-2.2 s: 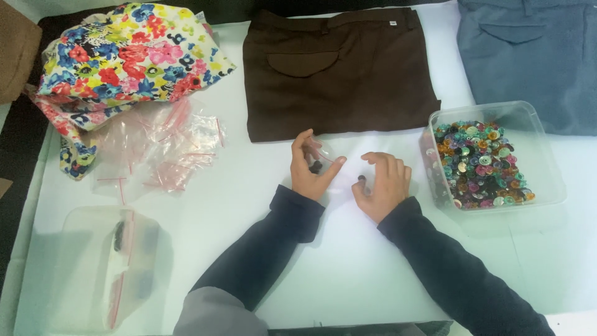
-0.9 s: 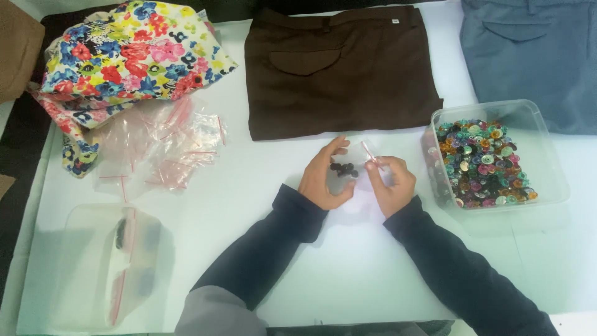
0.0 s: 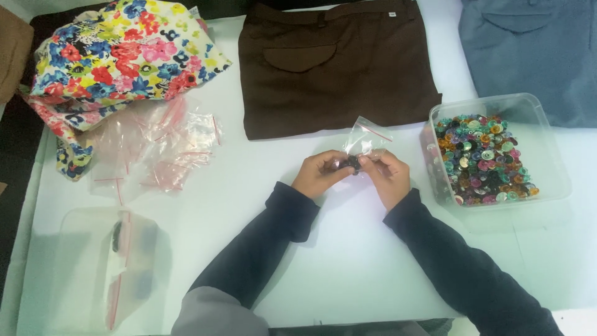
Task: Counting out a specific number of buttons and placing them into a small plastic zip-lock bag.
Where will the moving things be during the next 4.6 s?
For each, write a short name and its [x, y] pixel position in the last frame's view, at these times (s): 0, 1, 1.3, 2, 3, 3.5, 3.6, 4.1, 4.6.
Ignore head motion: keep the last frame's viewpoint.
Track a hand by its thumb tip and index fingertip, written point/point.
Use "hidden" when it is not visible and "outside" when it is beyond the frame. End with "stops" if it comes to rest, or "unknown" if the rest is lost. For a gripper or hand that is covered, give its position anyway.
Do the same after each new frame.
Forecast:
small zip-lock bag of black buttons: [361, 147] [360, 146] [362, 145] [365, 144] [362, 141] [357, 157] [356, 157] [361, 164] [362, 161]
left hand: [354, 170]/[351, 157] [347, 164]/[350, 158] [346, 163]/[349, 154] [344, 161]/[348, 149] [350, 165]/[348, 150] [348, 173]/[348, 161] [348, 172]/[349, 160] [357, 178]/[357, 164] [355, 171]/[356, 160]
right hand: [361, 158]/[360, 158] [361, 158]/[358, 156] [363, 158]/[359, 154] [363, 159]/[365, 156] [363, 161]/[364, 155] [349, 171]/[354, 160] [351, 171]/[354, 159] [359, 173]/[361, 161] [360, 168]/[363, 160]

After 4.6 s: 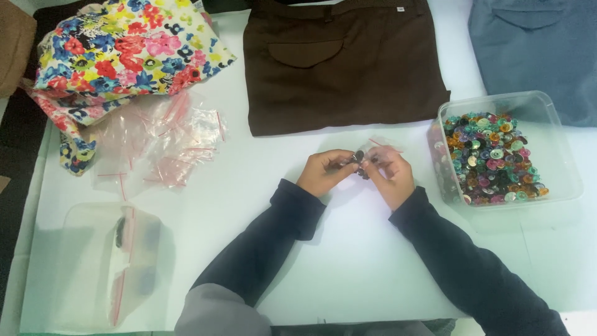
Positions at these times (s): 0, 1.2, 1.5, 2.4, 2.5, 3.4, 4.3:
small zip-lock bag of black buttons: [368, 158] [362, 160] [360, 157] [371, 151] stops
right hand: [365, 164]/[368, 157] [362, 165]/[366, 153] [362, 164]/[363, 153] [371, 160]/[373, 154] [371, 160]/[373, 152] [367, 161]/[371, 155] [374, 155]/[368, 154]

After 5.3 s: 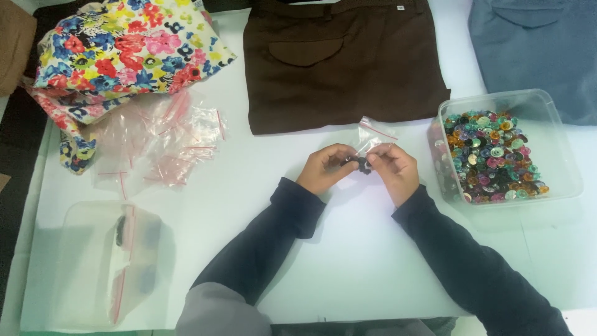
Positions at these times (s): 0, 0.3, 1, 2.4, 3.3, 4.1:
right hand: [371, 155]/[369, 154] [367, 155]/[366, 155] [367, 161]/[372, 152] [358, 169]/[364, 145] [366, 164]/[369, 150] [362, 163]/[364, 152]

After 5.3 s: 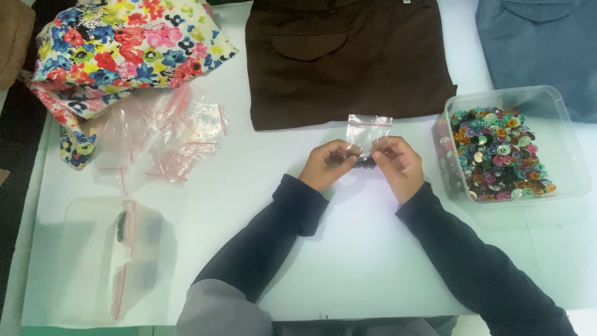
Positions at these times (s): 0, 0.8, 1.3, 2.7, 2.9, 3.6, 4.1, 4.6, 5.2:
small zip-lock bag of black buttons: [367, 143] [368, 141] [366, 149] [358, 165] [358, 165] [360, 166] [361, 166] [360, 172] [362, 176]
left hand: [357, 159]/[359, 153] [355, 157]/[355, 145] [356, 158]/[359, 146] [346, 144]/[350, 144] [347, 144]/[348, 145] [347, 144]/[346, 147] [349, 147]/[349, 147] [358, 159]/[357, 146] [359, 158]/[360, 154]
right hand: [377, 152]/[377, 146] [380, 149]/[379, 139] [371, 154]/[370, 146] [379, 148]/[377, 149] [380, 146]/[378, 148] [383, 146]/[380, 146] [384, 144]/[381, 145] [377, 148]/[375, 150] [364, 158]/[364, 155]

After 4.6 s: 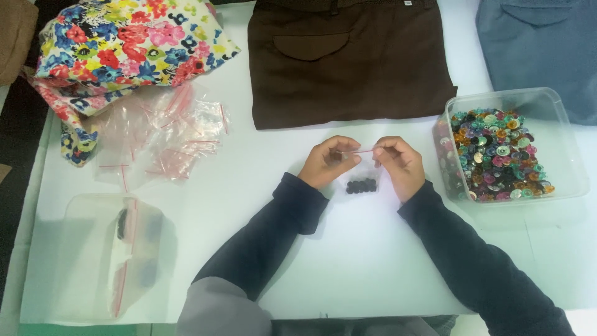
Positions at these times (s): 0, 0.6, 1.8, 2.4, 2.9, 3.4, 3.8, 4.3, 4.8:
small zip-lock bag of black buttons: [361, 172] [363, 176] [364, 171] [364, 175] [338, 202] [161, 254] [16, 297] [63, 284] [85, 291]
left hand: [359, 159]/[358, 146] [360, 158]/[361, 154] [356, 153]/[355, 151] [353, 158]/[352, 154] [328, 193]/[326, 188] [150, 271]/[146, 262] [16, 313]/[0, 316] [57, 298]/[45, 298] [99, 315]/[89, 307]
right hand: [378, 148]/[376, 150] [365, 157]/[365, 155] [377, 151]/[375, 145] [376, 154]/[372, 151] [338, 182]/[335, 179] [170, 231]/[156, 229] [31, 272]/[15, 282] [68, 260]/[66, 262] [108, 263]/[110, 268]

